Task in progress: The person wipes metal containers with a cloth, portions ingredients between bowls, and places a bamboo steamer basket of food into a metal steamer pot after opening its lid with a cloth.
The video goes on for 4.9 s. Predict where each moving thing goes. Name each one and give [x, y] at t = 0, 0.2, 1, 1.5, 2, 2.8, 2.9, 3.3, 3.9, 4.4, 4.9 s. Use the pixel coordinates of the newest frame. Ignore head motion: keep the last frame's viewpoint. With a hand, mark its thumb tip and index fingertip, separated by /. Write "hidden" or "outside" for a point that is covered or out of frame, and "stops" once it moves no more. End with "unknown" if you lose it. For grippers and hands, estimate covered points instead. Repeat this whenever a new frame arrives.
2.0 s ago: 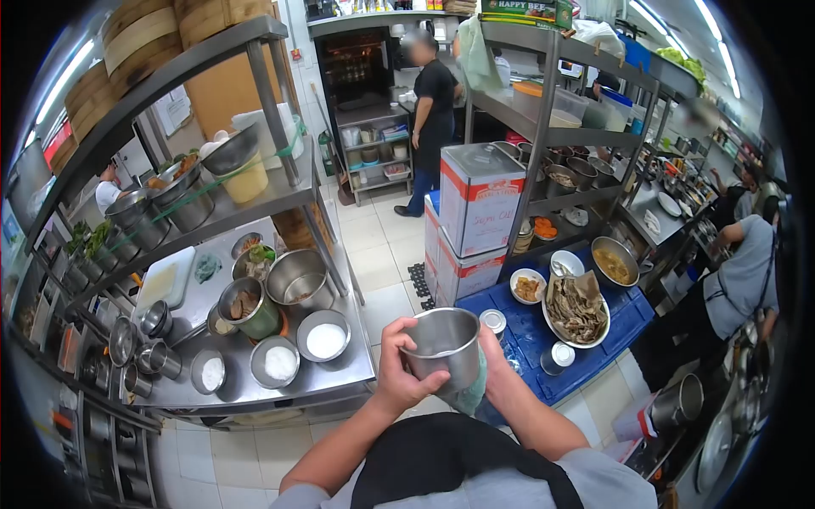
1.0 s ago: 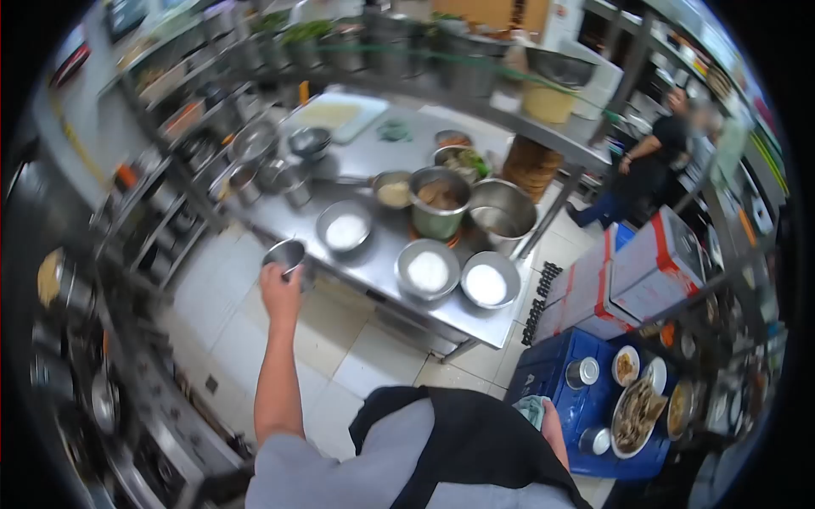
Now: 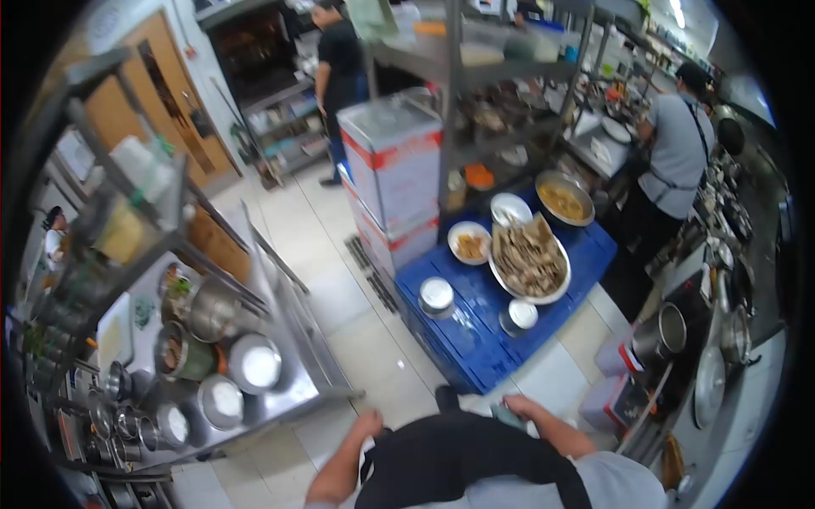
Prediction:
steel cylindrical container: [437, 298] [437, 298] [412, 322] [373, 375] [327, 393] [301, 335] [273, 307] [298, 297] [298, 283] [229, 376] [182, 479]
green cloth: [508, 415] [533, 406] [533, 371] [405, 359] [362, 375] [349, 324] [368, 296] [363, 274] [329, 240] [287, 332] [308, 421]
left hand: [383, 416]/[377, 412] [428, 340]/[415, 318] [386, 320]/[413, 313] [352, 368]/[366, 349] [305, 388]/[322, 357] [271, 362]/[286, 288] [237, 338]/[268, 285] [323, 327]/[291, 285] [245, 308]/[269, 260] [255, 375]/[206, 359] [173, 479]/[177, 497]
right hand: [502, 399]/[501, 406] [537, 400]/[535, 406] [533, 359]/[523, 364] [365, 391]/[345, 385] [337, 413]/[306, 412] [344, 338]/[298, 330] [401, 258]/[342, 260] [339, 303]/[325, 288] [323, 224]/[295, 244] [264, 308]/[247, 324] [301, 396]/[296, 401]

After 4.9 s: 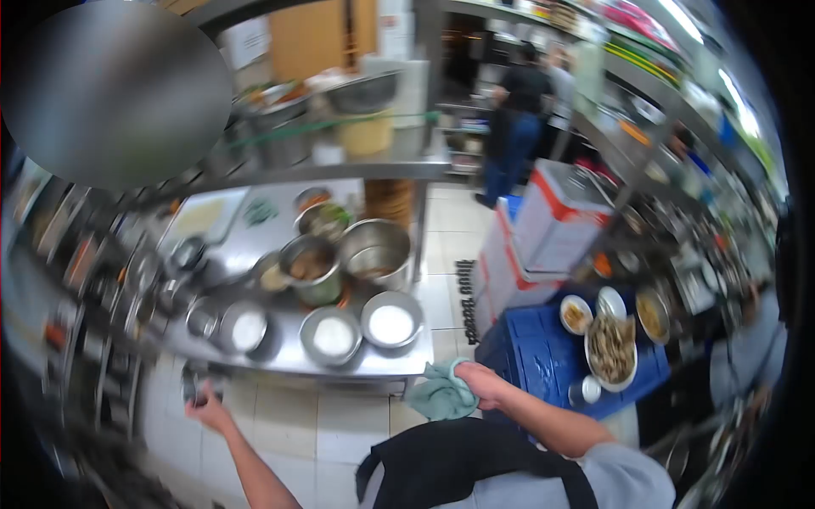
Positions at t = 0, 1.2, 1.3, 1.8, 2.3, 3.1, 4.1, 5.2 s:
steel cylindrical container: [201, 382] hidden hidden hidden hidden [172, 331] stops
steel cylindrical container: [585, 392] [585, 392] [585, 392] [580, 388] [552, 378] [525, 356] [484, 269] [548, 298]
green cloth: [441, 392] [533, 439] [532, 444] [563, 448] [594, 450] hidden [581, 324] [603, 285]
left hand: [204, 380]/[190, 397] [439, 416]/[434, 413] [502, 397]/[501, 385] [597, 396]/[604, 389] [562, 391]/[570, 368] [545, 352]/[536, 320] [489, 271]/[505, 256] [585, 308]/[537, 252]
right hand: [451, 367]/[438, 371] [533, 441]/[537, 439] [538, 452]/[541, 450] [594, 483]/[586, 490] [599, 453]/[588, 457] [517, 371]/[505, 352] [580, 330]/[570, 322] [612, 284]/[601, 261]

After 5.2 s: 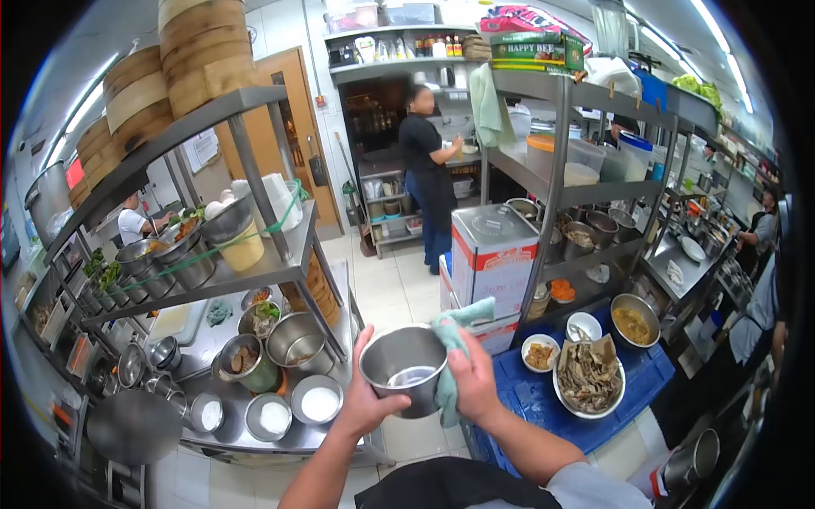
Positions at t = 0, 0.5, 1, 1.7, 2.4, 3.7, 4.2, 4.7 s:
steel cylindrical container: [405, 370] [442, 344] [350, 421] [261, 475] [187, 483] [161, 438] [167, 438] [159, 408]
green cloth: [452, 350] [452, 400] [477, 447] [439, 488] [219, 391] [188, 366] stops
white paper towel: hidden hidden hidden hidden hidden hidden [248, 177] [132, 302]
left hand: [403, 384]/[374, 330] [451, 377]/[397, 327] [316, 427]/[336, 398] [213, 471]/[250, 443] [152, 481]/[173, 457] [127, 441]/[146, 426] [133, 435]/[152, 419] [140, 419]/[138, 377]
right hand: [452, 350]/[447, 325] [434, 361]/[441, 343] [491, 422]/[488, 429] [391, 484]/[396, 482] [160, 361]/[167, 353] [262, 184]/[270, 182] [250, 166]/[255, 161] [137, 300]/[139, 297]

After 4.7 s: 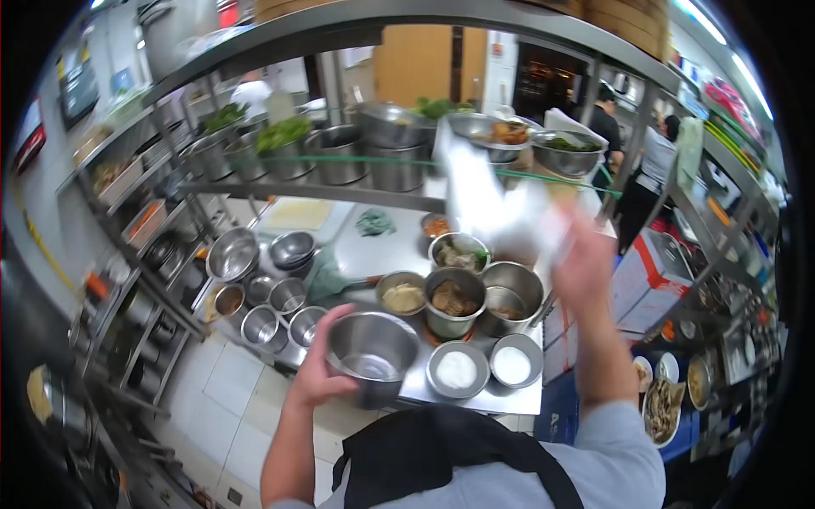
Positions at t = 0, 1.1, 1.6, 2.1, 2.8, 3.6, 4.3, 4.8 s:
steel cylindrical container: [369, 358] outside outside outside outside outside outside outside
white paper towel: [497, 204] hidden hidden hidden hidden outside outside outside
left hand: [360, 386]/[346, 306] outside outside outside outside [551, 488]/[542, 496] outside/[521, 486] outside/[542, 477]
right hand: [542, 213]/[535, 207] outside outside outside outside outside outside outside

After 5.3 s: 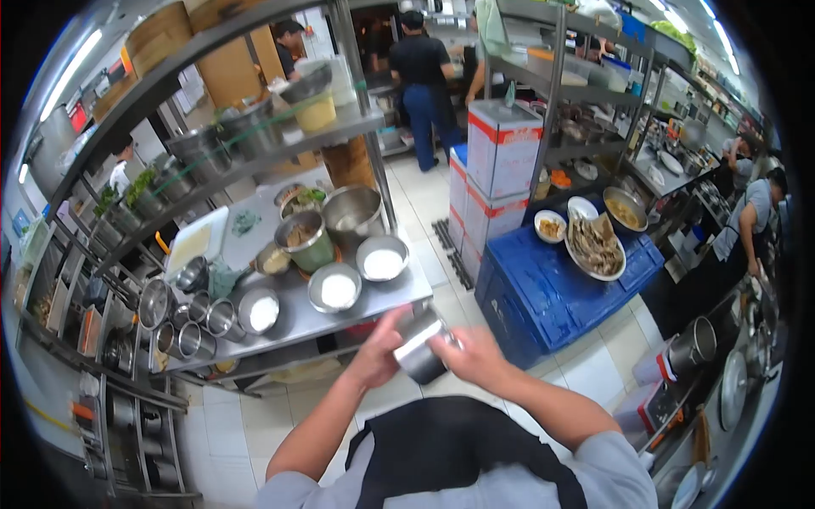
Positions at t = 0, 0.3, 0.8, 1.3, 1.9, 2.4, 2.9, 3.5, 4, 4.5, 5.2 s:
steel cylindrical container: [195, 341] [195, 341] [195, 341] [195, 341] [195, 341] [195, 341] [195, 341] [194, 344] [173, 368] [165, 367] [181, 370]
steel cylindrical container: [424, 346] [359, 326] [365, 341] [322, 352] [213, 338] [195, 332] [217, 269] [240, 282] stops
white paper towel: [451, 340] [349, 353] hidden hidden [202, 312] [181, 327] [206, 269] [196, 277] hidden hidden hidden
left hand: [397, 335]/[412, 307] [293, 329]/[329, 283] [328, 344]/[358, 295] [264, 346]/[301, 311] [162, 332]/[188, 305] [158, 317]/[175, 304] [160, 336]/[173, 335] [188, 360]/[178, 353] [150, 346]/[173, 333] [141, 352]/[171, 340] [153, 350]/[189, 349]
right hand: [429, 343]/[442, 347] [369, 388]/[356, 376] [357, 346]/[349, 338] [318, 373]/[299, 364] [219, 320]/[214, 315] [202, 329]/[180, 329] [203, 277]/[207, 278] [195, 284]/[201, 288] [186, 371]/[182, 364] [175, 387]/[172, 382] [178, 356]/[176, 352]

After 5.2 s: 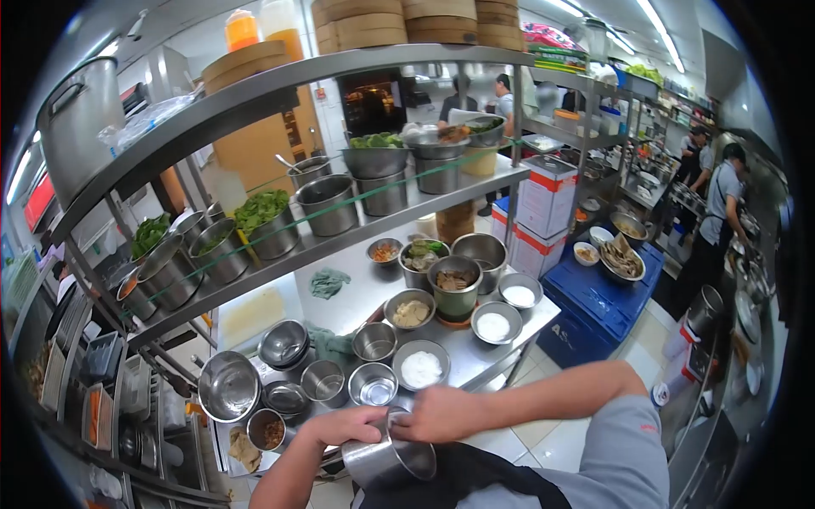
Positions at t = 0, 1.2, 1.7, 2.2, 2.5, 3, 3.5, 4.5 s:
steel cylindrical container: [372, 386] [372, 386] [372, 386] [372, 386] [372, 386] [372, 386] [372, 386] [374, 416]
steel cylindrical container: [386, 456] [418, 440] [422, 440] [417, 436] [421, 436] [391, 427] [329, 312] [330, 312]
white paper towel: hidden [424, 431] hidden hidden hidden [417, 419] [478, 400] [404, 394]
left hand: [375, 437]/[401, 421] [398, 449]/[423, 408] [408, 447]/[436, 409] [394, 437]/[425, 408] [397, 436]/[430, 404] [387, 450]/[400, 396] [331, 318]/[310, 314] [379, 437]/[353, 416]
right hand: [411, 431]/[403, 427] [438, 433]/[432, 426] [423, 440]/[427, 439] [390, 436]/[387, 429] [453, 438]/[442, 430] [423, 428]/[420, 427] [478, 402]/[472, 403] [409, 402]/[407, 399]

